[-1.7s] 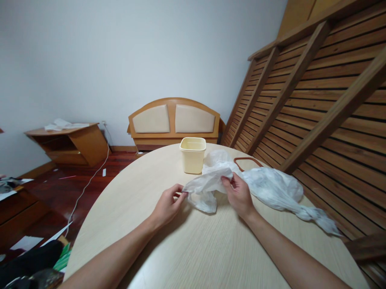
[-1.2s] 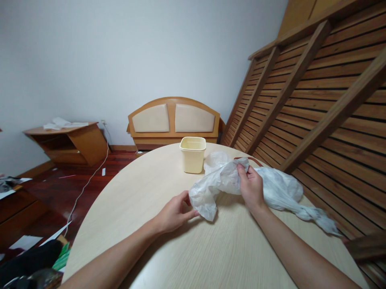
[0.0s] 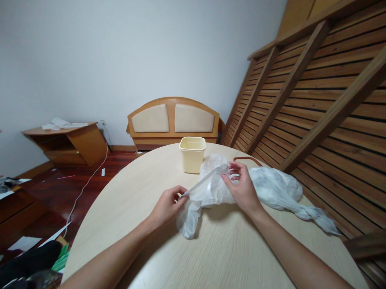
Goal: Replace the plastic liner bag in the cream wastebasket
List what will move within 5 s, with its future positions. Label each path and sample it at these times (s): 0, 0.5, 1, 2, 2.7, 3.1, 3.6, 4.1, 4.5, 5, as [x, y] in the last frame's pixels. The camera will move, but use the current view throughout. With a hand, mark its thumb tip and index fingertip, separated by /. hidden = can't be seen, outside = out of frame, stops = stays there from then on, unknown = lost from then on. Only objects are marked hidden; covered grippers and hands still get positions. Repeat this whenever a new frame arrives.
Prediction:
translucent white liner bag: [206, 188] [201, 180] [203, 180] [198, 184] [200, 182] [207, 185] [195, 182] [191, 187] [191, 200] [195, 206]
left hand: [190, 196]/[190, 198] [184, 184]/[183, 186] [194, 195]/[197, 198] [178, 182]/[173, 182] [164, 176]/[163, 176] [170, 180]/[167, 181] [156, 176]/[155, 177] [149, 169]/[151, 168] [163, 172]/[155, 162] [172, 178]/[171, 167]
right hand: [224, 173]/[228, 167] [203, 202]/[200, 196] [204, 200]/[202, 196] [221, 177]/[220, 182] [243, 164]/[245, 163] [252, 164]/[252, 161] [236, 185]/[226, 186] [228, 202]/[217, 205] [212, 207]/[209, 206] [228, 176]/[226, 175]

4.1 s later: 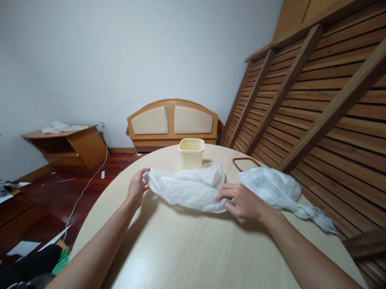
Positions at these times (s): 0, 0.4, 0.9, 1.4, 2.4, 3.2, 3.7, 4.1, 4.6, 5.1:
translucent white liner bag: [190, 188] [190, 201] [194, 207] [197, 214] [175, 209] [180, 205] [182, 208] [189, 215] [196, 215] [196, 208]
left hand: [148, 171]/[151, 170] [162, 174]/[154, 164] [171, 180]/[170, 169] [166, 178]/[164, 166] [165, 171]/[162, 173] [153, 170]/[151, 170] [167, 173]/[157, 160] [194, 202]/[171, 168] [197, 237]/[199, 189] [193, 228]/[192, 187]
right hand: [226, 202]/[216, 205] [211, 208]/[208, 207] [226, 177]/[224, 176] [232, 170]/[231, 169] [218, 187]/[211, 183] [235, 175]/[232, 168] [230, 178]/[226, 172] [224, 176]/[218, 180] [216, 191]/[210, 187] [233, 173]/[233, 174]

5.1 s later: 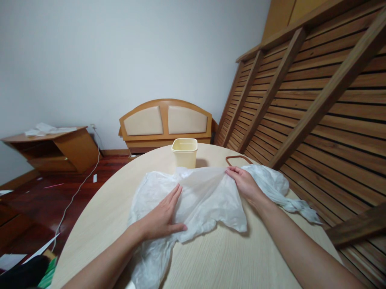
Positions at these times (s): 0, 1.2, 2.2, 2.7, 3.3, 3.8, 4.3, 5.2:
translucent white liner bag: [188, 207] [188, 203] [189, 213] [188, 210] [189, 207] [187, 203] [183, 179] [161, 151]
left hand: [185, 228]/[183, 187] [162, 185]/[167, 181] [168, 188]/[171, 187] [173, 219]/[179, 193] [173, 218]/[177, 186] [162, 208]/[167, 201] [154, 185]/[160, 175] [149, 173]/[149, 159]
right hand: [224, 171]/[224, 172] [217, 182]/[214, 181] [211, 207]/[206, 189] [223, 195]/[212, 193] [211, 214]/[206, 199] [220, 210]/[202, 199] [228, 179]/[218, 172] [187, 147]/[184, 137]

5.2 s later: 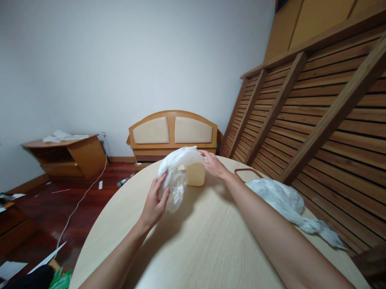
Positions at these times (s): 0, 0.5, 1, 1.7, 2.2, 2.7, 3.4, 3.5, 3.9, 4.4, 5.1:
translucent white liner bag: [178, 165] [181, 169] [194, 171] [205, 186] [213, 183] [213, 178] [209, 189] [208, 191] [207, 186] [204, 189] [208, 191]
cream wastebasket: [195, 173] [201, 181] [211, 189] [218, 205] stops
left hand: [168, 187]/[168, 173] [171, 167]/[166, 173] [191, 161]/[187, 161] [205, 169]/[207, 170] [218, 182]/[206, 161] [195, 179]/[197, 169] [191, 159]/[187, 158] [191, 159]/[188, 158] [196, 167]/[196, 163] [191, 177]/[191, 178] [182, 183]/[176, 183]
right hand: [201, 161]/[197, 152] [208, 177]/[204, 177] [214, 173]/[208, 169] [222, 185]/[212, 164] [225, 179]/[215, 177] [233, 184]/[227, 175] unknown

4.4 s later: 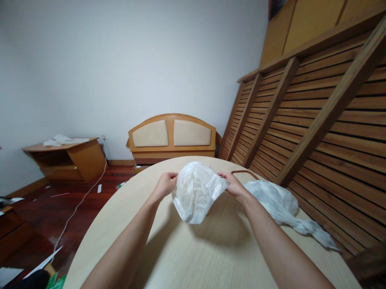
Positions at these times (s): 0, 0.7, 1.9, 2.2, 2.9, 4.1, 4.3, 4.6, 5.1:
translucent white liner bag: [197, 190] [200, 192] [198, 191] [199, 193] [201, 213] [205, 212] [206, 211] [206, 214] [205, 203]
left hand: [184, 178]/[185, 179] [175, 185]/[170, 184] [168, 191]/[165, 195] [172, 189]/[168, 188] [174, 185]/[174, 184] [183, 212]/[176, 178] [186, 219]/[175, 177] [189, 215]/[187, 189] [184, 221]/[183, 212]
right hand: [211, 179]/[210, 177] [224, 184]/[223, 175] [223, 187]/[224, 185] [211, 175]/[215, 180] [208, 177]/[204, 174] [211, 179]/[208, 176] [209, 177]/[208, 172] [206, 202]/[201, 173] [210, 197]/[205, 173]

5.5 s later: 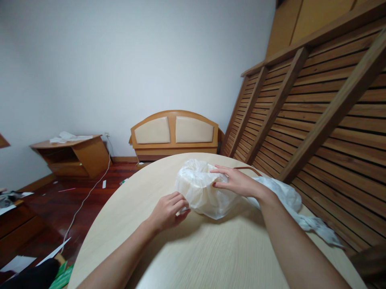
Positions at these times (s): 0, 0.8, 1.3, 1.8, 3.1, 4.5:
translucent white liner bag: [204, 189] [202, 182] [200, 184] [198, 186] [202, 189] [205, 201]
cream wastebasket: [200, 189] [199, 184] [200, 185] [200, 185] [200, 185] [201, 200]
left hand: [188, 209]/[189, 210] [176, 204]/[178, 207] [177, 190]/[169, 187] [165, 188]/[166, 189] [166, 191]/[164, 188] [188, 216]/[190, 202]
right hand: [213, 184]/[209, 171] [212, 175]/[211, 168] [213, 171]/[211, 166] [217, 169]/[216, 167] [220, 172]/[217, 170] [207, 177]/[203, 179]

